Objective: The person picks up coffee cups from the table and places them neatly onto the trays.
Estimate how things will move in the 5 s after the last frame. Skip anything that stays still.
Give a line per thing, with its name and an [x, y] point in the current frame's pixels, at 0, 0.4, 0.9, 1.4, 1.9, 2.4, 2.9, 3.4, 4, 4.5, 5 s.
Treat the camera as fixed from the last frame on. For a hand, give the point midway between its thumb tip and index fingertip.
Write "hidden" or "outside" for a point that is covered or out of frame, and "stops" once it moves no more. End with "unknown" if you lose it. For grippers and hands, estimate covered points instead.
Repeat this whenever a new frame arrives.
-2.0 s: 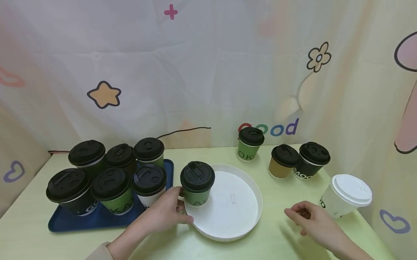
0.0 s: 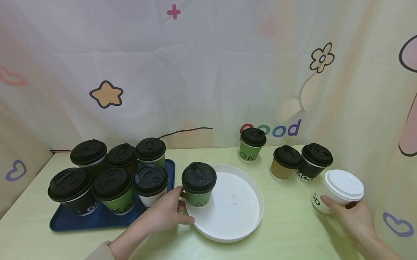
white coffee cup with white lid: [337, 192] [310, 181] [277, 175] [250, 178] [234, 178] [226, 171] [222, 165] [219, 164] [218, 163] [215, 164] [215, 164]
right hand: [326, 186] [299, 179] [270, 174] [246, 176] [232, 176] [224, 171] [220, 167] [217, 165] [219, 167] [236, 166] [269, 169]

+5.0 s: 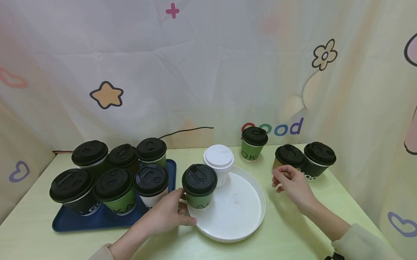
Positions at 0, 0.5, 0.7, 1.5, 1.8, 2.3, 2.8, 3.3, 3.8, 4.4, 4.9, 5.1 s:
black coffee cup with white lettering: [317, 160] [317, 160] [317, 160] [317, 161] [319, 163] [321, 171] [308, 178] [276, 175] [248, 179] [243, 174] [243, 169] [244, 169]
right hand: [271, 169] [305, 177] [310, 173] [307, 158] [311, 160] [311, 168] [302, 175] [273, 171] [249, 175] [244, 170] [245, 166] [246, 166]

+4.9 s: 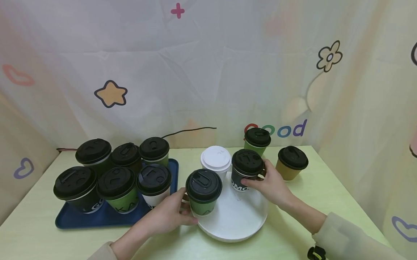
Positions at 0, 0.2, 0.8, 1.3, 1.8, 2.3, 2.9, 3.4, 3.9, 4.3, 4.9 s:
black coffee cup with white lettering: [246, 170] [247, 169] [237, 166] stops
brown coffee cup with black lid: [291, 163] [291, 163] [291, 163] [291, 163] [291, 164] [291, 163] [285, 166] [276, 171] [261, 184] [258, 189] [256, 185]
right hand: [247, 167] [248, 167] [274, 168] [287, 173] [292, 164] [289, 158] [282, 160] [274, 165] [260, 177] [256, 181] [255, 178]

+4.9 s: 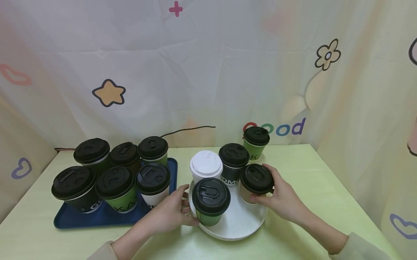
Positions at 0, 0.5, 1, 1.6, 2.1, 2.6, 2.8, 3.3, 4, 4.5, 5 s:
green coffee cup with black lid: [255, 143] [255, 143] [255, 143] [255, 143] [255, 143] [255, 143] [255, 143] [255, 143] [265, 146] [278, 154] [284, 164]
right hand: [254, 176] [254, 173] [259, 176] [270, 161] [264, 146] [263, 140] [261, 141] [256, 141] [265, 144] [277, 150] [283, 159]

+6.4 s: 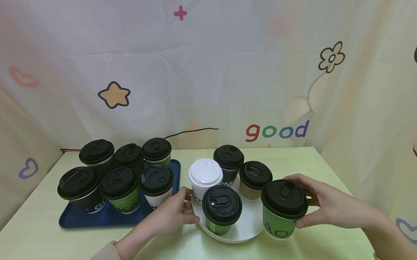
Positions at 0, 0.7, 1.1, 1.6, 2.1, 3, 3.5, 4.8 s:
white coffee cup with white lid: [205, 178] [205, 178] [205, 178] [205, 178] [205, 178] [209, 178] [221, 177] [252, 170]
black coffee cup with white lettering: [229, 164] [229, 164] [229, 164] [229, 164] [229, 164] [230, 163] [241, 162] [271, 156]
brown coffee cup with black lid: [254, 180] [254, 180] [254, 180] [254, 180] [254, 180] [258, 175] [269, 174] [299, 171]
green coffee cup with black lid: [283, 209] [260, 203] [258, 206] [260, 205] [258, 204] [261, 205] [273, 203] [306, 197]
round white tray: [231, 204] [231, 204] [231, 204] [231, 204] [231, 204] [234, 204] [246, 202] [276, 195]
green coffee cup with black lid: [222, 210] [222, 210] [222, 210] [222, 210] [222, 210] [225, 210] [237, 207] [270, 198]
left hand: [199, 202] [199, 202] [199, 202] [199, 202] [199, 203] [204, 203] [215, 201] [243, 192]
right hand: [283, 198] [261, 195] [259, 198] [260, 198] [263, 200] [259, 212] [270, 209] [299, 206]

